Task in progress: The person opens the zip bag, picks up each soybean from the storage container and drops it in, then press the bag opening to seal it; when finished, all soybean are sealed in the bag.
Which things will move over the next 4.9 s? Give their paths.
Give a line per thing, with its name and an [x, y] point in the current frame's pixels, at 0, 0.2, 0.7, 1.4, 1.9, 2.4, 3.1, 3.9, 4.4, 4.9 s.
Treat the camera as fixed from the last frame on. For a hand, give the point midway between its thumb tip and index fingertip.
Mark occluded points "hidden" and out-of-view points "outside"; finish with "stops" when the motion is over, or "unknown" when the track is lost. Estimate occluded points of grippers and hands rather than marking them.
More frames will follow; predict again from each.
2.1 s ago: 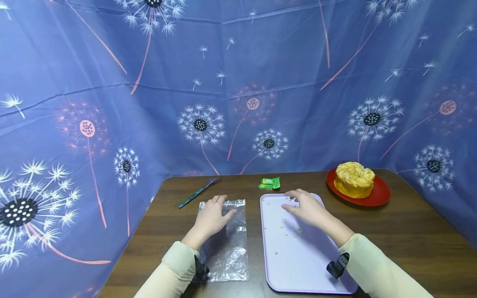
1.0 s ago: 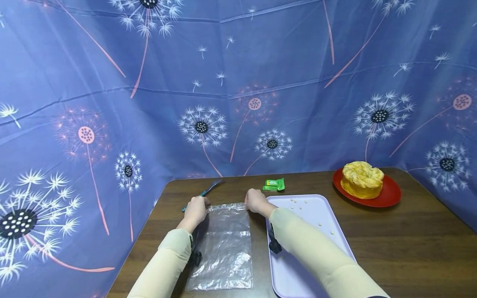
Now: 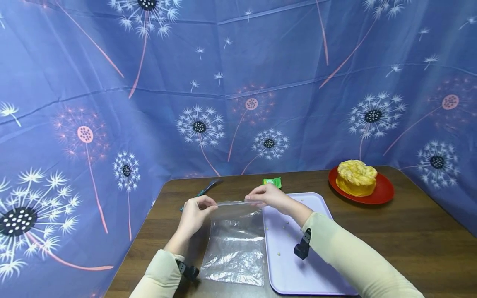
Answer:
left hand: [220, 207] [220, 209] [226, 206] [239, 210] [242, 211] [241, 217] [248, 238] [233, 213] [228, 212] [227, 212]
right hand: [251, 200] [245, 203] [243, 206] [244, 208] [244, 210] [248, 205] [247, 203] [249, 203] [276, 202] [276, 205]

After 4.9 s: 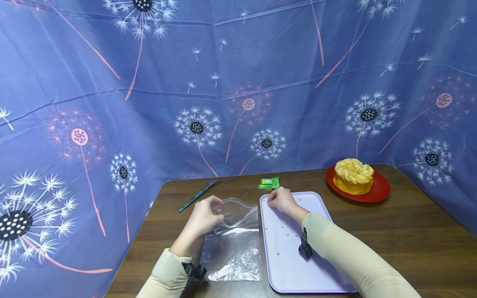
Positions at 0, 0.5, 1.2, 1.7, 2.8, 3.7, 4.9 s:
soybean: [268, 204] [253, 193] [236, 203] hidden hidden hidden hidden
soybean: hidden hidden hidden [266, 200] [246, 197] hidden hidden
right hand: [274, 205] [257, 195] [241, 203] [271, 199] [250, 198] [269, 192] [285, 200]

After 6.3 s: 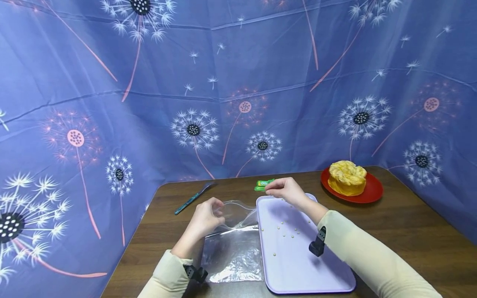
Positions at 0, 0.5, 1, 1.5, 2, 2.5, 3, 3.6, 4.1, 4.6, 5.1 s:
soybean: hidden [290, 206] [290, 206] [278, 197] [243, 201] [241, 200] hidden hidden hidden hidden hidden
soybean: hidden hidden hidden hidden hidden hidden [293, 201] [294, 200] [289, 198] [254, 195] [237, 202]
right hand: [271, 193] [295, 205] [296, 207] [282, 198] [247, 203] [246, 200] [292, 189] [299, 201] [294, 199] [259, 197] [242, 203]

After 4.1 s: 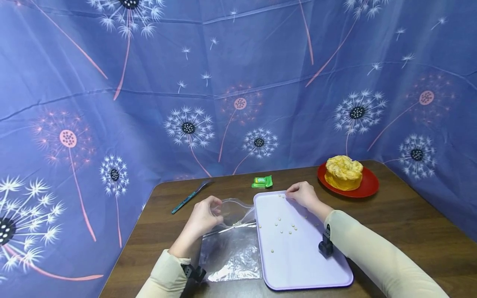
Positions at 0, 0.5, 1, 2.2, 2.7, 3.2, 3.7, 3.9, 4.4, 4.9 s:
soybean: [286, 195] [251, 193] [234, 201] hidden hidden hidden hidden hidden hidden hidden
soybean: [284, 197] hidden hidden [281, 197] [267, 193] [241, 203] hidden hidden hidden hidden
right hand: [291, 196] [256, 195] [239, 201] [287, 197] [273, 195] [245, 204] [263, 190] [277, 186] [283, 194] [284, 196]

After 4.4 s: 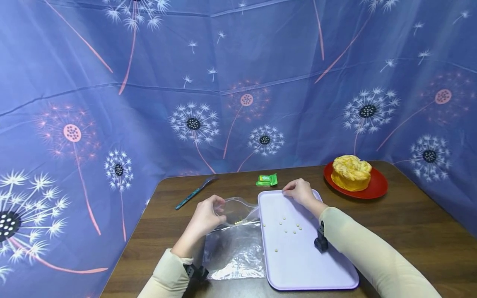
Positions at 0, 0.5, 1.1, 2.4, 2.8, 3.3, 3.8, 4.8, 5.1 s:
soybean: [284, 195] [284, 195] [260, 195] hidden hidden hidden hidden hidden hidden
soybean: [284, 219] [284, 219] [284, 219] [283, 218] [278, 209] [250, 202] hidden hidden hidden
soybean: [280, 223] [280, 223] [280, 223] [280, 223] [280, 223] hidden hidden [278, 223] [274, 211]
right hand: [289, 193] [290, 195] [265, 196] [288, 221] [284, 212] [254, 204] [257, 198] [283, 226] [279, 214]

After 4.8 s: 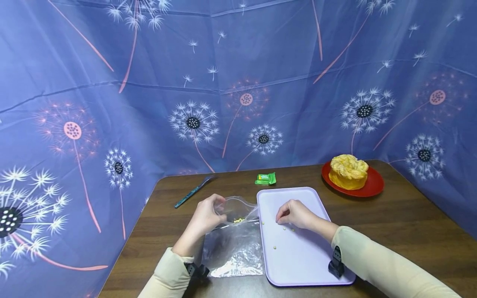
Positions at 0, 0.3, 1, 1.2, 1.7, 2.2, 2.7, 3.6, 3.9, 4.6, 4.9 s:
soybean: [277, 222] [274, 210] [245, 198] [247, 197] hidden hidden hidden hidden hidden hidden hidden
soybean: [263, 223] [263, 223] [263, 223] [263, 223] [263, 223] [263, 223] [263, 223] [244, 198] [240, 203] hidden hidden
right hand: [283, 224] [279, 212] [250, 199] [252, 197] [274, 210] [268, 225] [267, 225] [249, 199] [244, 203] [295, 203] [312, 212]

